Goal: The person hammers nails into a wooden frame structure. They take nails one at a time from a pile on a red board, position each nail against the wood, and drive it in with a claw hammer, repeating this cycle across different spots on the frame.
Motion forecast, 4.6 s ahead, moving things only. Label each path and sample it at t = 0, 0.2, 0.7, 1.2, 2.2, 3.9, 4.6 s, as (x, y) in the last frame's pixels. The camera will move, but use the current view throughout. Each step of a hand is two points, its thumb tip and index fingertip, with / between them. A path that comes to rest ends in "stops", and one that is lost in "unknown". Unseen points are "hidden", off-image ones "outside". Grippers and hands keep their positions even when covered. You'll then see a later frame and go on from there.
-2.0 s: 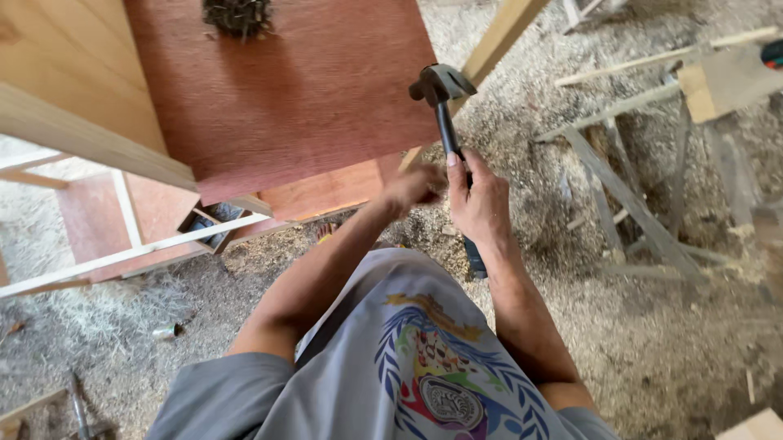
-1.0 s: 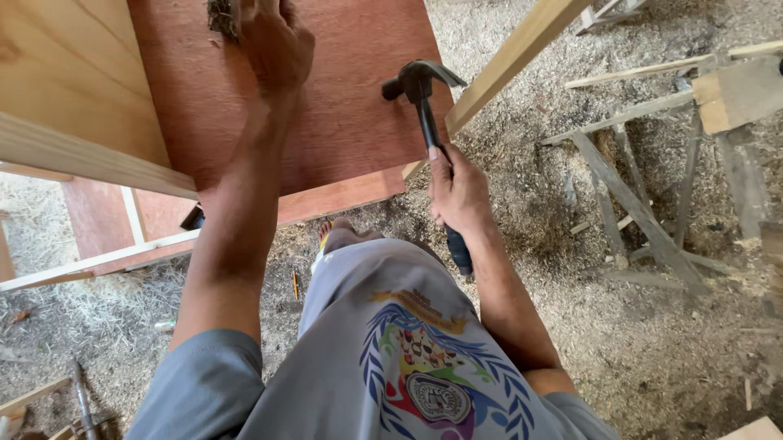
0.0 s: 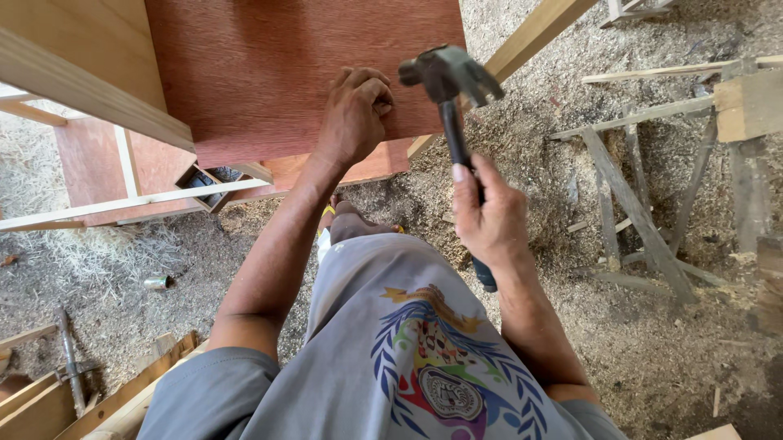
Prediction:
claw hammer with black handle: (454, 134) (438, 137) (447, 132) (461, 118) (494, 120) (418, 66) (416, 60)
left hand: (383, 103)/(386, 102) (384, 99)/(388, 101) (385, 98)/(387, 98) (397, 68)/(399, 66) (387, 49)/(397, 46) unknown
right hand: (454, 173)/(449, 164) (448, 177)/(444, 172) (455, 170)/(453, 162) (470, 165)/(462, 157) (480, 175)/(473, 161) (421, 90)/(424, 95) (417, 85)/(419, 91)

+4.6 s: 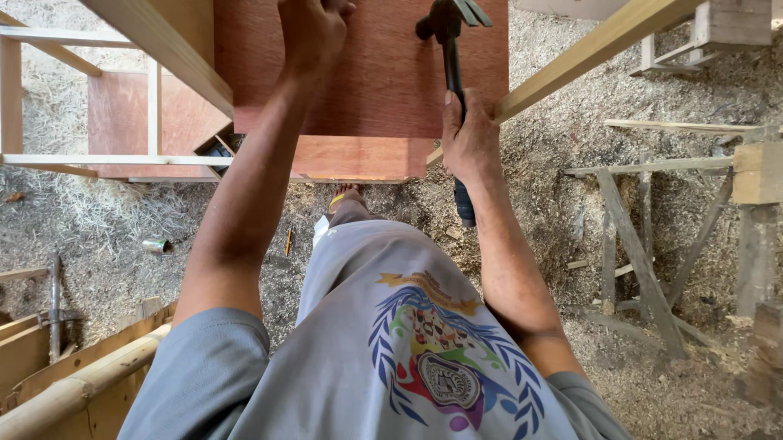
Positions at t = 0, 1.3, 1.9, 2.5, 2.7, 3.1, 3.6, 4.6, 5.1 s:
claw hammer with black handle: (453, 76) (412, 138) (412, 136) (440, 134) (395, 137) (424, 137) (409, 130) (446, 67) (452, 69)
right hand: (449, 99)/(450, 105) (415, 164)/(416, 160) (417, 167)/(420, 164) (433, 173)/(432, 166) (403, 161)/(406, 157) (412, 163)/(413, 160) (407, 155)/(411, 155) (437, 83)/(432, 93) (443, 83)/(438, 95)

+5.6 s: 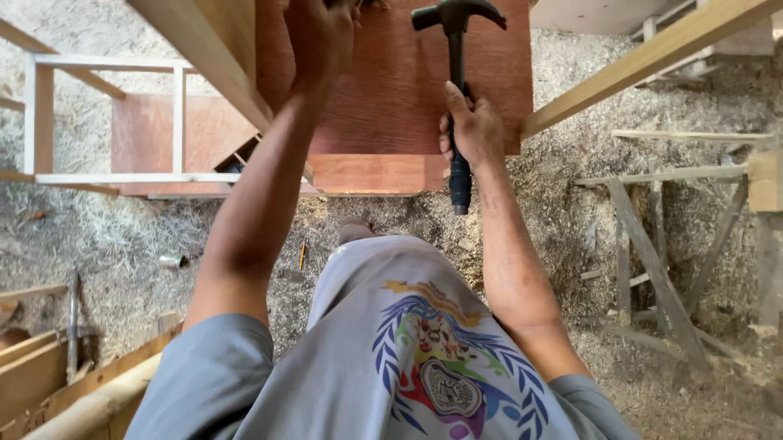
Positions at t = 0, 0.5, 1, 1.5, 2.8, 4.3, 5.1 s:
claw hammer with black handle: (456, 71) (446, 80) (399, 127) (386, 140) (434, 131) (490, 129) (542, 155)
left hand: outside (327, 94)/(334, 91) (340, 108)/(341, 111) (341, 111)/(345, 104) (363, 66)/(368, 70) (447, 195)/(448, 197) (484, 39)/(476, 41)
right hand: (449, 86)/(445, 101) (439, 100)/(436, 106) (415, 151)/(410, 148) (400, 160)/(402, 158) (432, 172)/(429, 167) (487, 162)/(486, 159) (526, 185)/(526, 177)

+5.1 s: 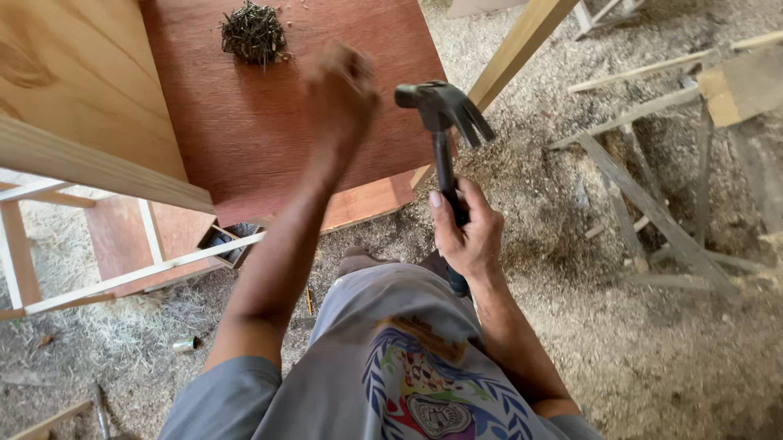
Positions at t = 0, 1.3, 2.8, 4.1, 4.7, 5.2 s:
claw hammer with black handle: (443, 161) outside outside (442, 4) outside outside
left hand: (361, 66)/(354, 70) outside outside (406, 119)/(404, 127) stops
right hand: (437, 195)/(437, 186) outside outside outside outside outside

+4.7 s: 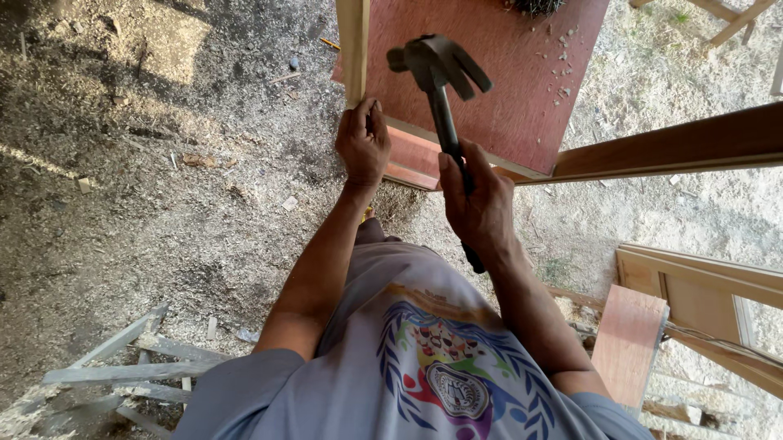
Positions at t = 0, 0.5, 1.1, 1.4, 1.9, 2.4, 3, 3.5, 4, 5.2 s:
claw hammer with black handle: (443, 122) (448, 125) (423, 132) (454, 127) (436, 122) (409, 130) (496, 161) (528, 183) (524, 184) (522, 207)
left hand: (376, 105)/(373, 99) (377, 108)/(374, 101) (396, 123)/(350, 103) (399, 119)/(350, 97) (402, 119)/(350, 95) (399, 114)/(354, 90) (441, 137)/(440, 135) (557, 17)/outside (552, 22)/(552, 15) (545, 154)/(543, 161)
right hand: (444, 158)/(448, 144) (446, 164)/(450, 147) (420, 162)/(427, 151) (451, 168)/(458, 151) (431, 160)/(436, 144) (413, 157)/(420, 151) (490, 185)/(494, 182) (516, 204)/(513, 203) (511, 203)/(508, 212) (507, 228)/(503, 232)

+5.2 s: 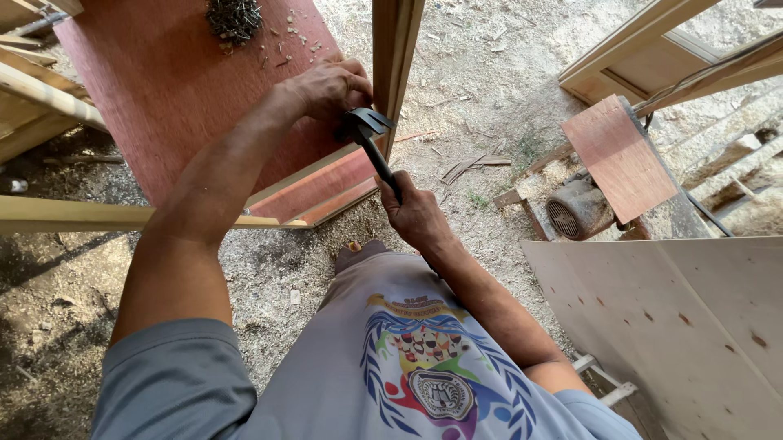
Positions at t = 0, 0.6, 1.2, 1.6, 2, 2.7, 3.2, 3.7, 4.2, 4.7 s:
claw hammer with black handle: (377, 159) (379, 157) (380, 149) (388, 132) (365, 135) (377, 134) (383, 130) (382, 134) (371, 141) (366, 152)
left hand: (364, 99)/(372, 105) (359, 85)/(369, 88) (291, 40)/(294, 41) (296, 112)/(301, 114) (320, 131)/(319, 135) (324, 133)/(323, 138) (321, 135)/(320, 138) (304, 140)/(304, 127) (304, 140)/(303, 128) (298, 100)/(293, 83)
right hand: (381, 186)/(388, 189) (382, 184)/(393, 186) (387, 174)/(392, 177) (391, 160)/(397, 162) (374, 158)/(384, 162) (390, 171)/(398, 175) (396, 170)/(399, 174) (388, 174)/(393, 176) (373, 170)/(382, 174) (372, 174)/(383, 178)

